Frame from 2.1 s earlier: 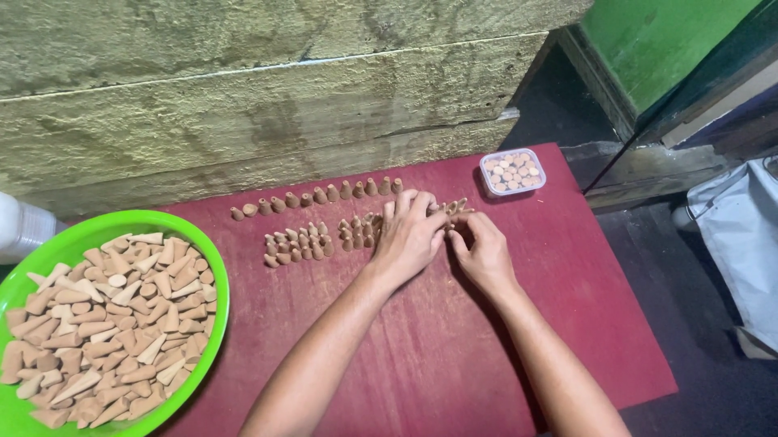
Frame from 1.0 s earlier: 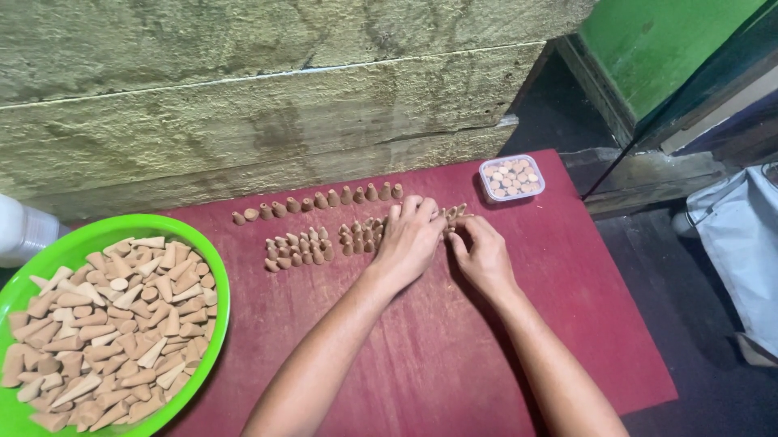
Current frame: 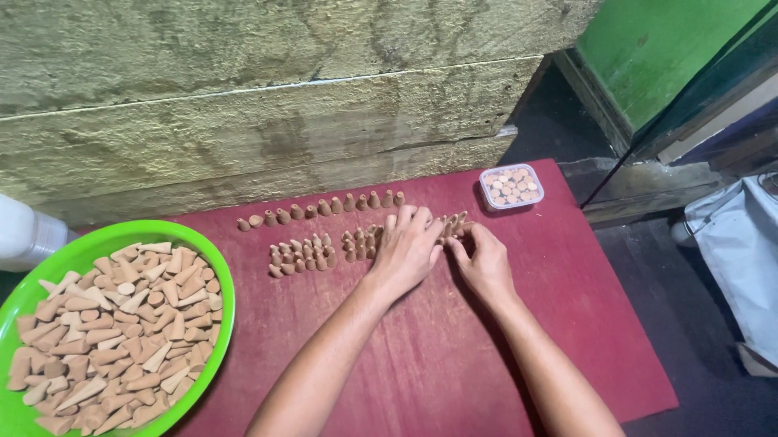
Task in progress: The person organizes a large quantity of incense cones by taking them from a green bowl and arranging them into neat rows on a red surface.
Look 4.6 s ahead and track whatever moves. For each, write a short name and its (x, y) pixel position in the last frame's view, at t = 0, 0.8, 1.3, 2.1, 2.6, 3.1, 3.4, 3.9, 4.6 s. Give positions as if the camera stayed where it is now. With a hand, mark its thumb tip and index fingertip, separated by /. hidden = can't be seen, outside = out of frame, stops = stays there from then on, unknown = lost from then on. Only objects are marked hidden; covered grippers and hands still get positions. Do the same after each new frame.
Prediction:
left hand: (436, 250)/(437, 232) (431, 247)/(424, 241) (426, 249)/(419, 249) outside outside (26, 422)/outside (26, 419)/outside (16, 423)/(6, 387) (21, 434)/(3, 387)
right hand: (449, 242)/(455, 235) (449, 243)/(446, 233) (456, 253)/(456, 242) (326, 327)/(352, 342) (201, 353)/(208, 346) (133, 323)/(108, 276) outside (134, 363)/(126, 352) (105, 375)/(98, 362)

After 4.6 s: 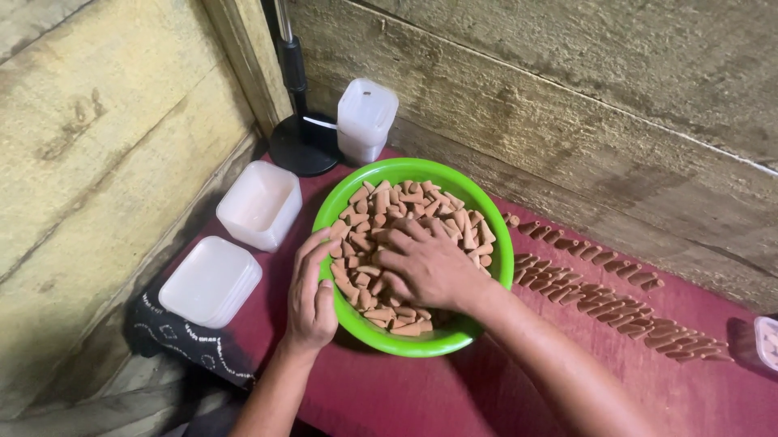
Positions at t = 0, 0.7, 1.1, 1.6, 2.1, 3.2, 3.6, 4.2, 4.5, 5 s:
left hand: (326, 281)/(339, 240) (327, 283)/(350, 259) (326, 283)/(348, 271) (326, 283)/(347, 275) (325, 282)/(346, 273) (326, 282)/(345, 276) (327, 284)/(346, 276) (325, 286)/(347, 275) (328, 279)/(343, 272) (420, 199)/(425, 182)
right hand: (389, 276)/(381, 260) (440, 243)/(437, 217) (421, 288)/(433, 220) (426, 285)/(430, 224) (387, 302)/(375, 271) (385, 285)/(377, 257) (416, 220)/(418, 185) (425, 286)/(414, 272) (490, 242)/(480, 231) (497, 249)/(481, 228)

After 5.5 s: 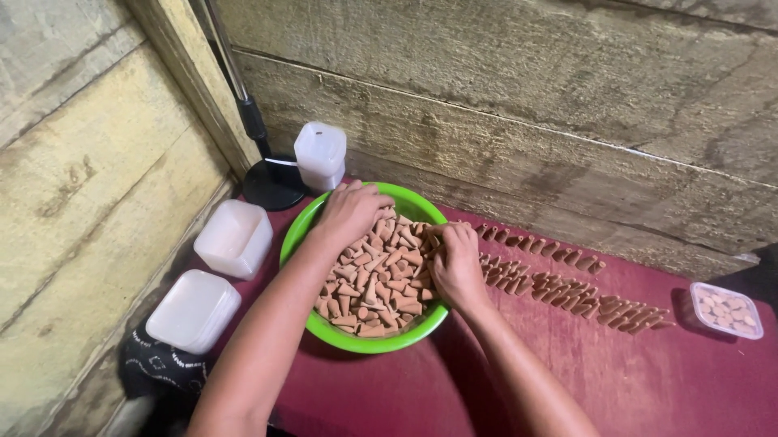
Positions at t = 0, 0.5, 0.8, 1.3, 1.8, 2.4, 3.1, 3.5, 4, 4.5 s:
tan incense cone: hidden (385, 201) (383, 201) (352, 214) hidden hidden hidden hidden hidden hidden
left hand: (384, 215)/(389, 207) (391, 210)/(391, 200) (385, 214)/(392, 190) (358, 223)/(364, 197) (301, 219)/(312, 201) (300, 232)/(312, 203) (295, 232)/(309, 206) stops
right hand: (444, 254)/(430, 238) (443, 254)/(432, 236) (443, 256)/(433, 235) (446, 254)/(435, 236) (378, 230)/(371, 211) (357, 265)/(367, 251) (389, 246)/(385, 239) (361, 303)/(349, 296) (365, 311)/(366, 306) (376, 265)/(365, 256)

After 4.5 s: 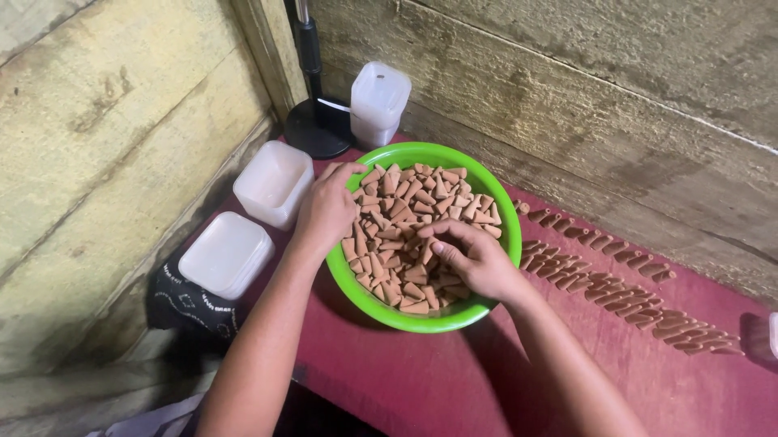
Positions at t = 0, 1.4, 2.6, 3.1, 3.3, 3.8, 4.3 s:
tan incense cone: (428, 250) (477, 217) (481, 226) (500, 239) (536, 277) (639, 398) (747, 395)
tan incense cone: hidden hidden hidden (402, 268) (447, 286) (586, 374) (731, 370)
left hand: (344, 193)/(363, 169) (346, 193)/(365, 177) (369, 265)/(374, 272) (400, 269)/(408, 262) (452, 298)/(464, 280) (594, 386)/(603, 382) (733, 383)/(736, 375)
right hand: (432, 243)/(420, 231) (474, 224)/(471, 219) (482, 228)/(480, 225) (498, 248)/(501, 223) (538, 283)/(538, 259) (647, 403)/(643, 393) (755, 399)/(762, 389)

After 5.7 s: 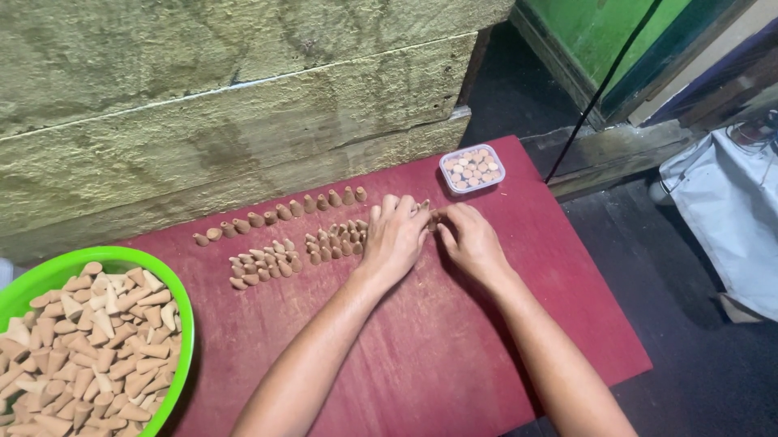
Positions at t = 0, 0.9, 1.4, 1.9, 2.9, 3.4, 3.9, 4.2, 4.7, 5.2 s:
left hand: (424, 234)/(427, 217) (426, 236)/(421, 224) (419, 234)/(415, 231) (358, 312)/(365, 308) (250, 410)/(258, 411) (225, 422)/(237, 421) (218, 429)/(228, 429) outside outside outside
right hand: (439, 228)/(435, 219) (437, 228)/(434, 216) (443, 230)/(443, 220) (461, 294)/(456, 292) (458, 295)/(461, 298) (457, 292)/(458, 292) (456, 292)/(456, 291) (457, 287)/(457, 288) (226, 330)/(219, 334) (4, 404)/(5, 347)

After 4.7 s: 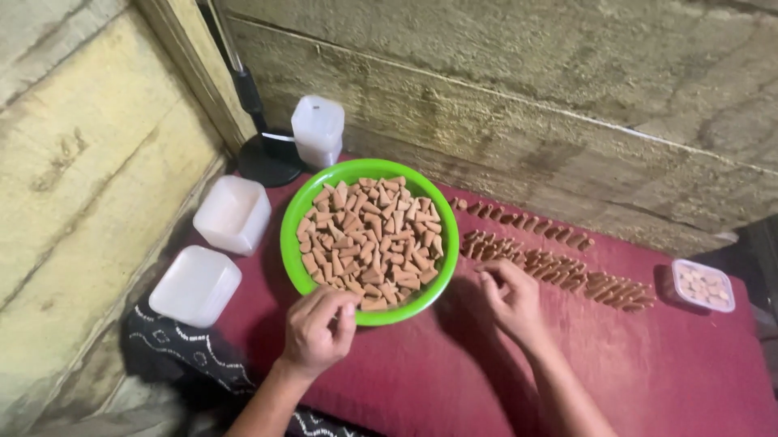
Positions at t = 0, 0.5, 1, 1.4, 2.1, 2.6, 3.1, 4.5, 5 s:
tan incense cone: hidden hidden hidden hidden hidden (364, 217) (344, 221) (330, 216) (331, 217)
left hand: (350, 303)/(358, 305) (316, 248)/(325, 229) (316, 245)/(330, 229) (328, 245)/(335, 226) (374, 233)/(374, 216) (364, 224)/(365, 217) (348, 233)/(347, 215) (334, 220)/(331, 210) (332, 223)/(330, 211)
right hand: (484, 274)/(476, 273) (352, 229)/(361, 195) (386, 275)/(375, 271) (426, 248)/(417, 243) (425, 251)/(418, 248) (424, 252)/(418, 250) (414, 240)/(411, 231) (359, 239)/(357, 211) (348, 293)/(337, 262)

